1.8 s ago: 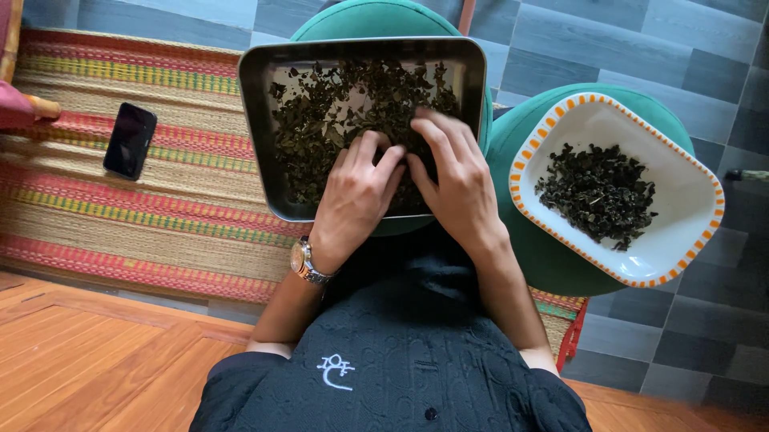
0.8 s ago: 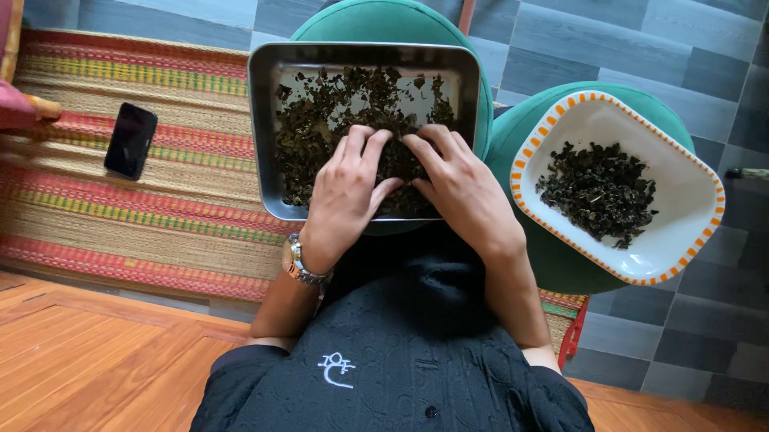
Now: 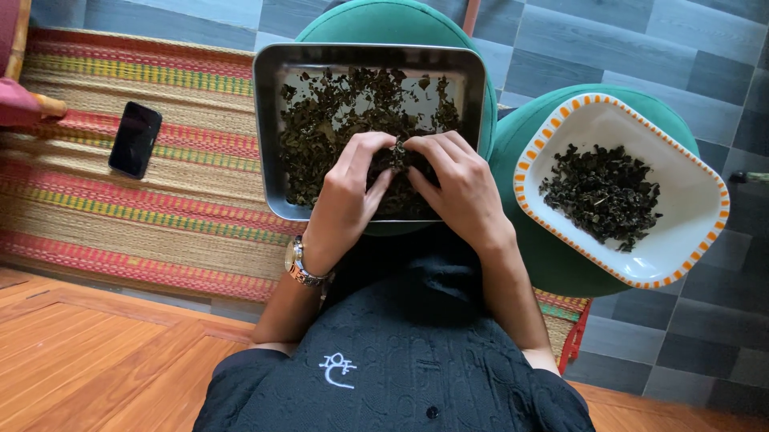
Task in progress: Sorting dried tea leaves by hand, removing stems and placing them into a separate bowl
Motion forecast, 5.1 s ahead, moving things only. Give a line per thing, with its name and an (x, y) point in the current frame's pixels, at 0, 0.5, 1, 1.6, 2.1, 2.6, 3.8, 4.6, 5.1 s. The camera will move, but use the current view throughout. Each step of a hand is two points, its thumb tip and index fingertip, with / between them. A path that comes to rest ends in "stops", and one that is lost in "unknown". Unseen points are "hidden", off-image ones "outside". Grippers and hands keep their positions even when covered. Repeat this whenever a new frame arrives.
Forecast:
left hand: (390, 169)/(394, 139) (395, 166)/(395, 144) (389, 162)/(399, 146) (397, 163)/(409, 155) (402, 164)/(411, 158) (407, 166)/(407, 157) (412, 181)/(418, 155) (424, 173)/(448, 162) (420, 129)/(443, 117)
right hand: (412, 164)/(405, 144) (418, 159)/(408, 143) (412, 157)/(407, 145) (412, 160)/(413, 151) (409, 158)/(413, 155) (404, 167)/(408, 163) (694, 230)/(699, 226) (619, 237)/(613, 237) (622, 239)/(616, 237)

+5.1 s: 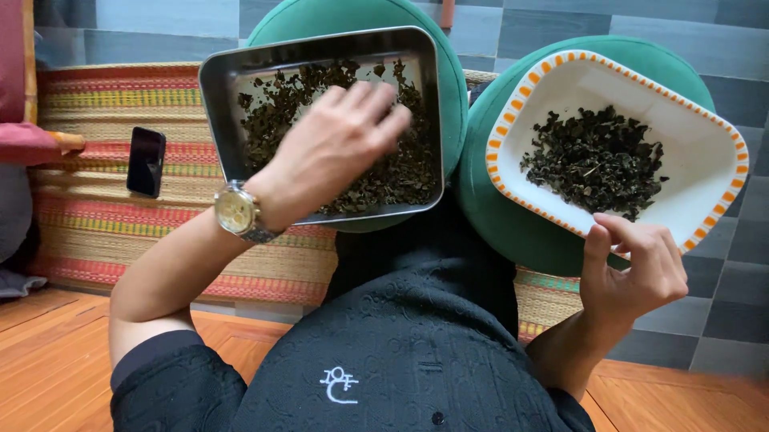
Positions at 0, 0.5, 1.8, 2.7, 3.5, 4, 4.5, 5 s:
left hand: (374, 131)/(394, 116) (402, 170)/(412, 166) (362, 163)/(365, 135) (340, 199)/(342, 138) (352, 173)/(347, 130) (357, 167)/(349, 130) (356, 161)/(357, 152) (341, 155)/(344, 140)
right hand: (601, 225)/(600, 221) (591, 224)/(590, 222) (574, 219)/(572, 218) (401, 212)/(410, 163) (371, 170)/(356, 133) (373, 159)/(360, 137) (365, 155)/(357, 147) (359, 179)/(355, 143)

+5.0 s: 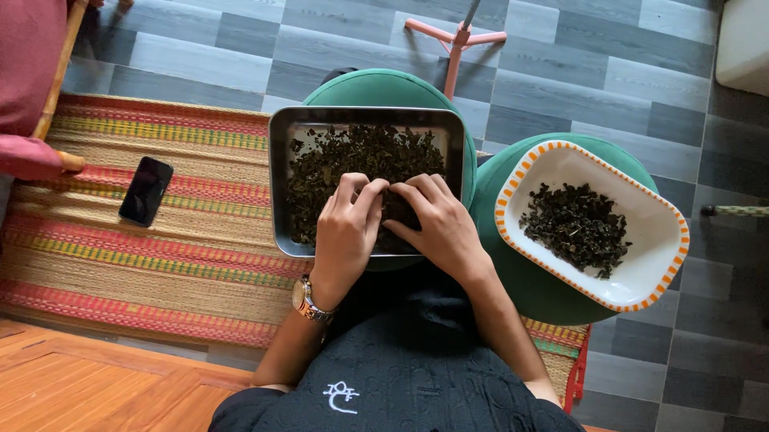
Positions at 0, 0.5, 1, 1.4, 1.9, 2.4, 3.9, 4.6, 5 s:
left hand: (379, 196)/(385, 184) (394, 215)/(390, 196) (393, 209)/(392, 199) (383, 200)/(383, 191) (375, 197)/(379, 187) (378, 199)/(375, 193) (389, 203)/(382, 195) (387, 209)/(386, 193) (393, 206)/(389, 199)
right hand: (389, 218)/(392, 187) (401, 199)/(393, 185) (407, 198)/(398, 181) (410, 193)/(402, 186) (405, 196)/(400, 182) (391, 203)/(388, 185) (395, 205)/(393, 196) stops

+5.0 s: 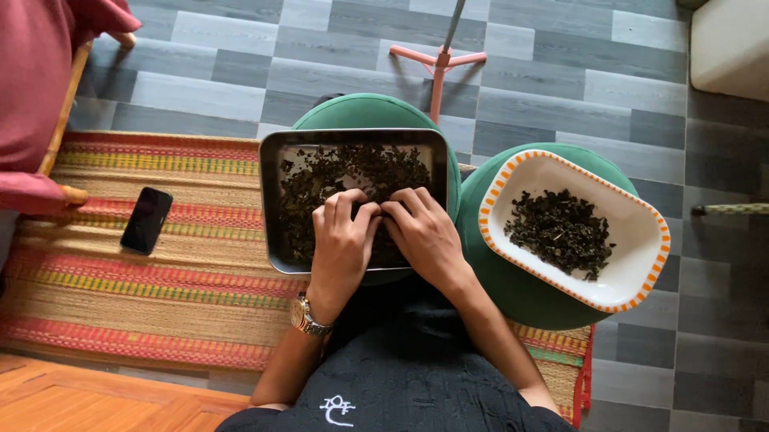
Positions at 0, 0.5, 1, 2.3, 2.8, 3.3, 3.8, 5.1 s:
left hand: (380, 219)/(376, 212) (381, 216)/(377, 211) (382, 220)/(378, 217) (392, 231)/(368, 224) (382, 229)/(375, 213) (354, 223)/(374, 214) (365, 246)/(356, 215) (377, 226)/(379, 210)
right hand: (387, 216)/(383, 209) (384, 213)/(382, 211) (381, 215)/(383, 216) (391, 212)/(390, 214) (434, 216)/(437, 218) (589, 233)/(598, 239) (402, 241)/(401, 213) (387, 218)/(382, 207)

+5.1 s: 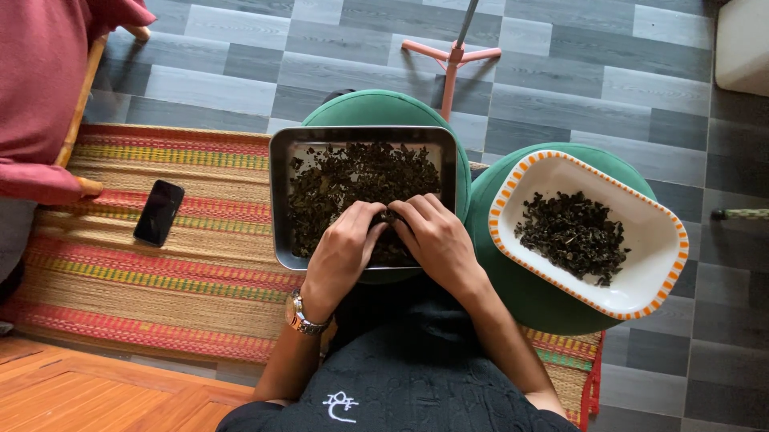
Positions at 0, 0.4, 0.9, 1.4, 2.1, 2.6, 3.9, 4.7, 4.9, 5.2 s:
left hand: (385, 225)/(387, 208) (385, 223)/(387, 209) (384, 222)/(385, 214) (386, 222)/(383, 219) (386, 220)/(384, 217) (385, 219)/(376, 222) (375, 218)/(379, 204) (372, 214)/(368, 214) (378, 218)/(371, 218) (387, 229)/(379, 219)
right hand: (396, 217)/(390, 205) (395, 218)/(391, 205) (394, 217)/(392, 207) (394, 216)/(392, 208) (394, 213)/(394, 209) (395, 214)/(401, 217) (392, 219)/(395, 212) (394, 221)/(403, 224) (400, 224)/(400, 217) (408, 222)/(403, 211)

